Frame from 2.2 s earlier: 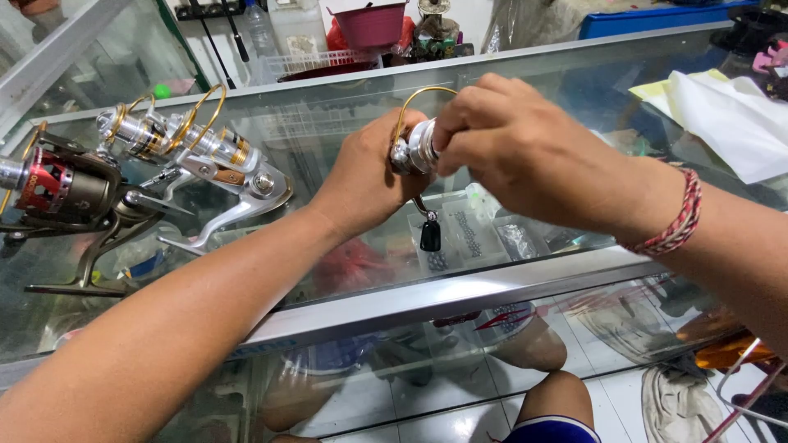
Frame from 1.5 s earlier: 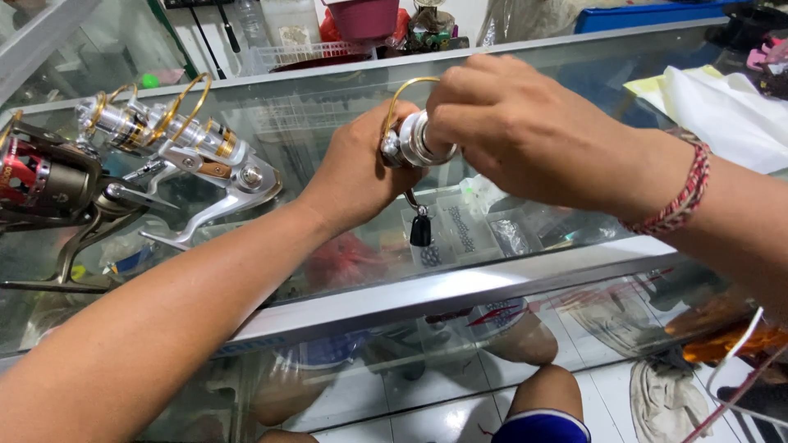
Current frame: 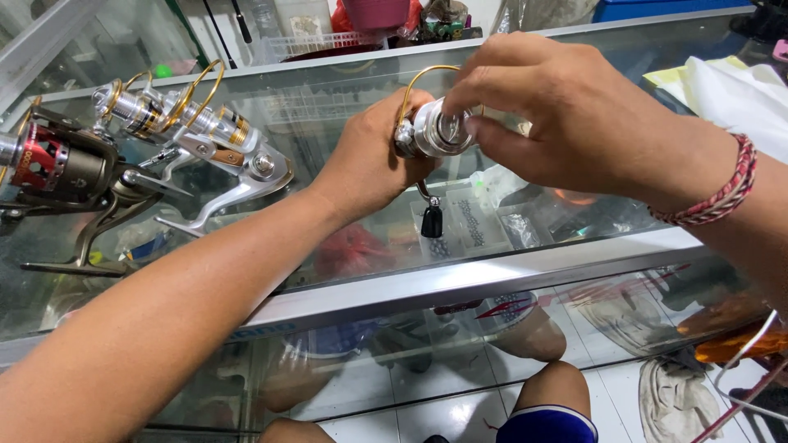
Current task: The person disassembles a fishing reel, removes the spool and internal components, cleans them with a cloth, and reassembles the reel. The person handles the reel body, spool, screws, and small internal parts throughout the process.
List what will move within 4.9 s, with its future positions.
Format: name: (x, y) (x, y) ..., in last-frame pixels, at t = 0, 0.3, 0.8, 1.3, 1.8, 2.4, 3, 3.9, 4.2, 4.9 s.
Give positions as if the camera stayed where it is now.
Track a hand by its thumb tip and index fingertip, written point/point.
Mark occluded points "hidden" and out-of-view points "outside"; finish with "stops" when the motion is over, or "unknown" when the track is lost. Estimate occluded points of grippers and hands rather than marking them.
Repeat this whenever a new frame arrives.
silver reel spool: (433, 128) (429, 128) (431, 121) (431, 124) (436, 127) (444, 121) (440, 126) (449, 119) stops
round silver drag knob: (452, 127) (451, 127) (450, 126) (449, 126) (452, 127) (461, 122) (456, 126) (512, 196) (498, 188) (498, 188)
left hand: (440, 152)/(431, 132) (441, 150)/(430, 132) (444, 152)/(430, 134) (434, 154)/(429, 136) (429, 151)/(429, 132) (431, 154)/(432, 130) (431, 154)/(430, 127) (431, 157)/(433, 112) (431, 159)/(427, 113) (434, 155)/(430, 119)
right hand: (474, 124)/(448, 110) (472, 140)/(442, 155) (477, 157)/(442, 170) (468, 129)/(463, 123) (481, 122)/(473, 124) (470, 126)/(471, 118) (480, 110)/(480, 110) (514, 191)/(514, 206) (510, 177)/(491, 173) (509, 143)/(493, 101)

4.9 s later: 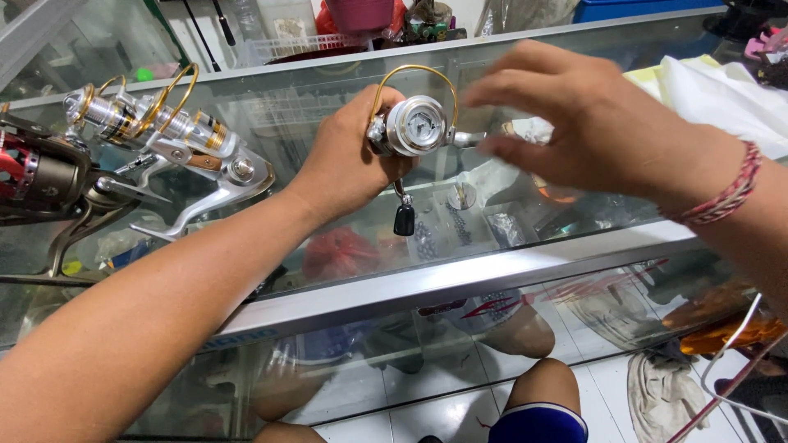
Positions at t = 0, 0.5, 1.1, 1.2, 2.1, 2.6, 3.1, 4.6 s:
silver reel body with gold bail: (392, 135) (388, 130) (390, 118) (384, 108) (462, 102) (475, 78) (420, 127) (418, 135)
silver reel spool: (417, 126) (439, 102) (498, 129) stops
crank handle with black grip: (404, 202) (407, 197) (374, 191) (365, 184) (398, 140) (419, 112) (386, 157) hidden
left hand: (414, 159)/(409, 123) (416, 157)/(405, 123) (416, 150)/(396, 105) (411, 146)/(389, 95) (435, 142)/(413, 115) (415, 126)/(393, 151) (452, 159)/(426, 95) (426, 135)/(425, 146)
right hand: (485, 146)/(468, 105) (441, 129)/(415, 78) (495, 135)/(483, 110) (486, 132)/(468, 85) (526, 179)/(499, 189) (483, 209)/(461, 197) (438, 263)/(402, 220) (456, 161)/(475, 188)

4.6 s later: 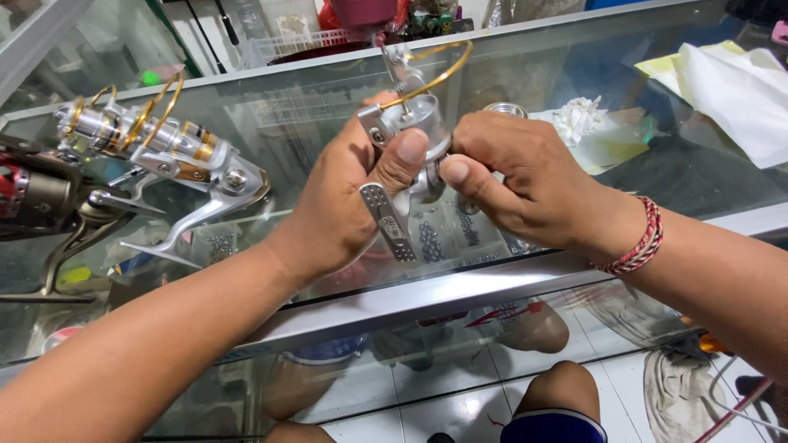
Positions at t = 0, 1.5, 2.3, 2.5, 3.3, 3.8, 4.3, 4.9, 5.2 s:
silver reel body with gold bail: (411, 135) (410, 135) (415, 135) (409, 134) (403, 130) (399, 126) (397, 125) (402, 133) (404, 137)
small silver handle screw cap: hidden (444, 162) (447, 159) (444, 161) (442, 157) (435, 148) (433, 150) (437, 156) (441, 162)
left hand: (418, 137)/(421, 146) (413, 142)/(425, 90) (417, 138)/(427, 95) (429, 147)/(435, 114) (431, 150)/(424, 139) (427, 145)/(415, 134) (422, 145)/(407, 140) (427, 150)/(411, 143) (428, 156)/(404, 151)
right hand: (454, 163)/(477, 189) (458, 171)/(426, 145) (453, 163)/(438, 146) (451, 176)/(440, 152) (443, 172)/(445, 150) (472, 149)/(457, 131) (479, 144)/(465, 98) (479, 133)/(473, 94) (445, 173)/(451, 159)

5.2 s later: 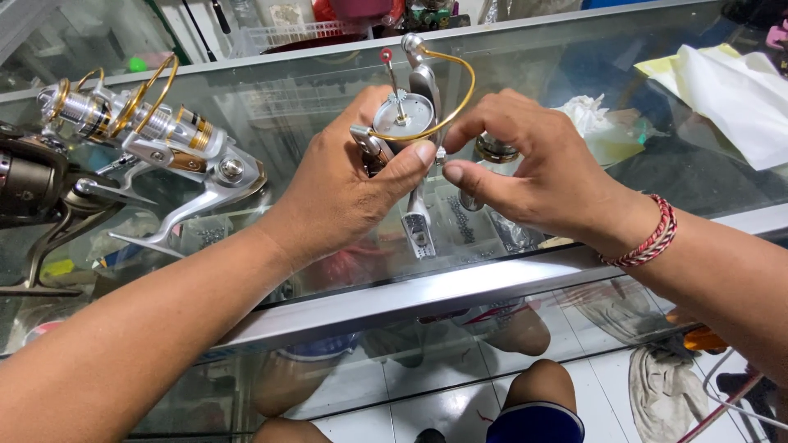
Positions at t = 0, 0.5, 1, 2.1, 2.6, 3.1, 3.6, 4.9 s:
silver reel body with gold bail: (405, 128) (407, 130) (411, 135) (417, 139) (422, 141) stops
small silver handle screw cap: (441, 155) (444, 159) (447, 158) (451, 162) (456, 166) (453, 166) (453, 165) (453, 171)
left hand: (430, 148)/(405, 143) (433, 150)/(408, 148) (433, 156)/(421, 136) (440, 165)/(433, 127) (445, 171)/(432, 145) (444, 166)/(436, 142) (445, 164)/(437, 142) (440, 167)/(425, 155)
right hand: (445, 166)/(451, 153) (442, 180)/(454, 155) (445, 181)/(446, 146) (448, 179)/(450, 157) (448, 177)/(448, 167) (450, 182)/(448, 167) (452, 177)/(447, 171) (452, 185)/(444, 162)

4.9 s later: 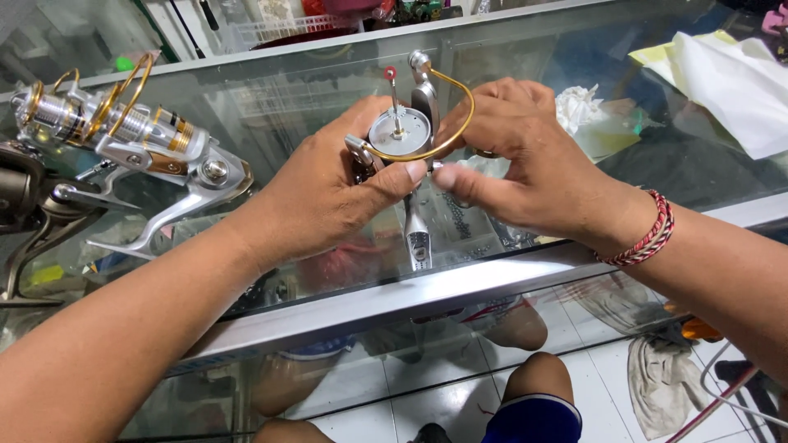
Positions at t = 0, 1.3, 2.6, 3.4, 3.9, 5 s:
silver reel body with gold bail: (401, 141) (401, 136) (385, 123) (422, 81) (414, 81) (433, 92)
crank handle with black grip: hidden hidden hidden (356, 199) (346, 217) (355, 245)
left hand: (422, 163)/(407, 151) (415, 160)/(415, 136) (404, 151)/(401, 131) (375, 135)/(382, 92) (377, 172)/(388, 159) (388, 216)/(395, 205)
right hand: (435, 181)/(428, 158) (433, 181)/(444, 159) (588, 370)/(539, 353) (459, 188)/(440, 174) (465, 148)/(449, 145) (487, 155)/(458, 142)

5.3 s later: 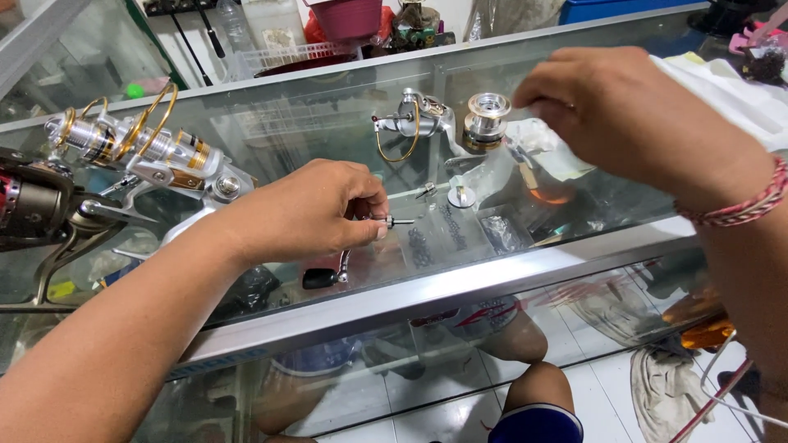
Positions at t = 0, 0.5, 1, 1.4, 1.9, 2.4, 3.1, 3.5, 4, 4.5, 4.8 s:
silver reel body with gold bail: (419, 119) (419, 119) (419, 119) (419, 119) (419, 119) (419, 119) (419, 119) (419, 119) (411, 126) (381, 100) (371, 121)
crank handle with black grip: (343, 261) (356, 248) (366, 255) (374, 237) (393, 181) (394, 185) (400, 199) (400, 203) (364, 157) (351, 188) (355, 195)
crumpled white tissue: (532, 133) (511, 121) (415, 187) (427, 167) (402, 145) (411, 163) (435, 182) (440, 185) (456, 175) (466, 132) (469, 141)
left hand: (377, 232)/(374, 232) (390, 206)/(381, 208) (393, 210)/(389, 210) (401, 204)/(415, 204) (397, 192)/(402, 190) (394, 202)/(406, 201) (386, 201)/(383, 198) (391, 215)/(395, 200) (368, 174)/(378, 172) (352, 195)/(344, 212) (368, 199)/(343, 204)
right hand: (533, 115)/(520, 112) (514, 128)/(503, 113) (407, 204)/(402, 196) (415, 185)/(428, 180) (430, 167)/(435, 148) (419, 167)/(414, 154) (412, 203)/(411, 184) (422, 193)/(425, 191) (459, 180)/(433, 168) (446, 151)/(437, 149) (461, 165)/(449, 163)

